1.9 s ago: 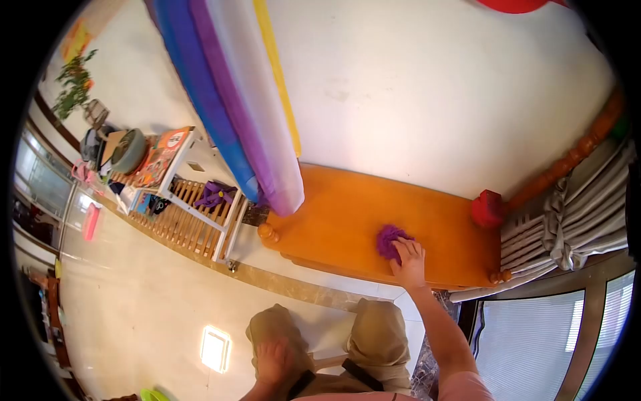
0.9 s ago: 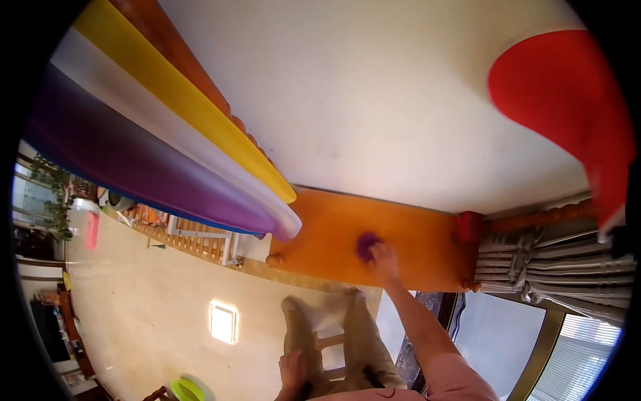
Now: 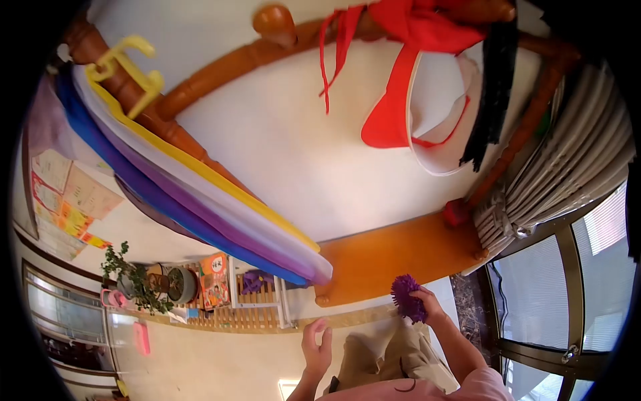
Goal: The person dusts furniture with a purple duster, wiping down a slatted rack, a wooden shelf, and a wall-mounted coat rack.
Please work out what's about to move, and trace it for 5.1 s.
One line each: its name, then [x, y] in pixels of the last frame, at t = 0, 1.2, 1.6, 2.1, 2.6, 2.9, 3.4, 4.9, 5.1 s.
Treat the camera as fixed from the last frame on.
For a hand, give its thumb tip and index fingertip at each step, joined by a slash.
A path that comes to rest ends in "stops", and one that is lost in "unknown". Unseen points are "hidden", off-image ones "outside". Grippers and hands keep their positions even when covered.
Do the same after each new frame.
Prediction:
purple chenille duster: [409, 298] [228, 25] [229, 28] [234, 29] hidden hidden hidden hidden hidden
right hand: [411, 295]/[404, 287] [256, 59]/outside [272, 64]/outside [275, 66]/outside unknown

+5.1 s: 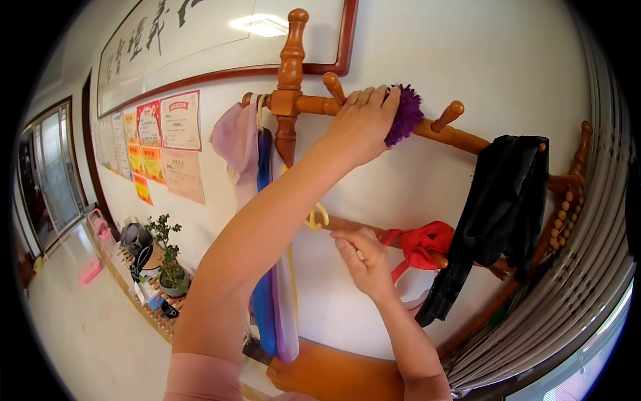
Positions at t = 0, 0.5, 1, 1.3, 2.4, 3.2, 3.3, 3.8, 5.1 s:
purple chenille duster: [401, 114] [343, 147] [295, 39] [298, 72] [424, 126] [414, 116] [421, 123] [336, 296] [351, 220]
left hand: [383, 117]/[394, 92] [327, 154]/[335, 129] [308, 54]/[279, 31] [295, 85]/[287, 58] [412, 135]/[426, 105] [408, 135]/[414, 104] [407, 138]/[415, 109] [343, 297]/[337, 265] [351, 219]/[341, 202]
right hand: [339, 243]/[336, 235] [341, 240]/[338, 233] [341, 237]/[339, 232] [339, 237]/[338, 232] [339, 238]/[337, 231] [341, 235]/[339, 228] [342, 234]/[338, 227] [349, 238]/[345, 232] [365, 239]/[356, 234]

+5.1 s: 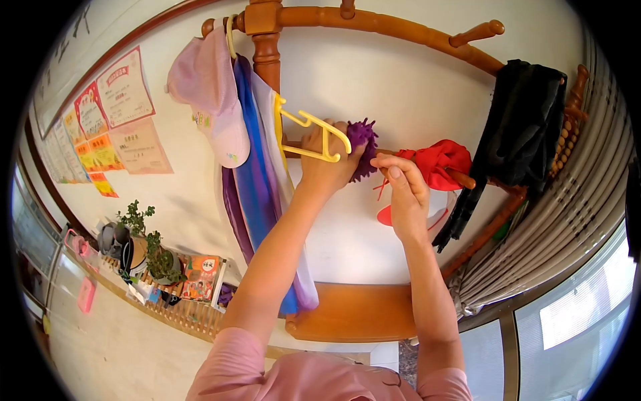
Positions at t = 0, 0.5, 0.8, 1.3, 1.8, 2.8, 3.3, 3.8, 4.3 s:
purple chenille duster: [360, 146] [358, 146] [349, 147] [317, 148] [341, 160] [432, 266] [533, 176] [519, 185] [526, 195]
left hand: [358, 145]/[345, 128] [362, 166]/[353, 136] [349, 164]/[346, 144] [319, 165]/[318, 142] [340, 177]/[352, 161] [408, 249]/[410, 226] [424, 179]/[427, 137] [429, 192]/[425, 164] [421, 196]/[421, 161]
right hand: [393, 168]/[379, 162] [394, 169]/[380, 165] [394, 169]/[379, 165] [393, 169]/[379, 164] [393, 169]/[381, 162] [445, 267]/[428, 255] [530, 184]/[540, 174] [512, 186]/[518, 175] [522, 205]/[534, 199]

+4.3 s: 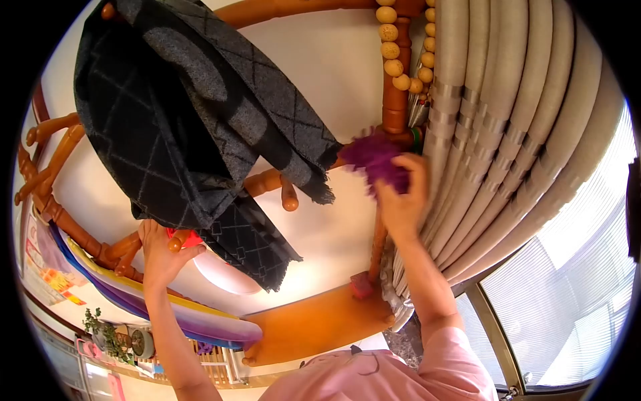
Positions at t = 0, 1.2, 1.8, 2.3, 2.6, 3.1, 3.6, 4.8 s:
purple chenille duster: [377, 161] [393, 184] [379, 241] [376, 253] [380, 250] [380, 256] [377, 249] [386, 186]
left hand: [198, 249]/[176, 215] [195, 244]/[172, 209] [188, 244]/[173, 225] [182, 247]/[171, 232] [178, 255]/[172, 245] [196, 250]/[182, 230] [187, 247]/[171, 230] [198, 245]/[174, 207]
right hand: [378, 179]/[393, 160] [381, 197]/[406, 180] [370, 240]/[395, 229] [367, 249]/[383, 239] [371, 251]/[391, 241] [372, 253]/[378, 247] [368, 247]/[386, 239] [375, 196]/[404, 183]

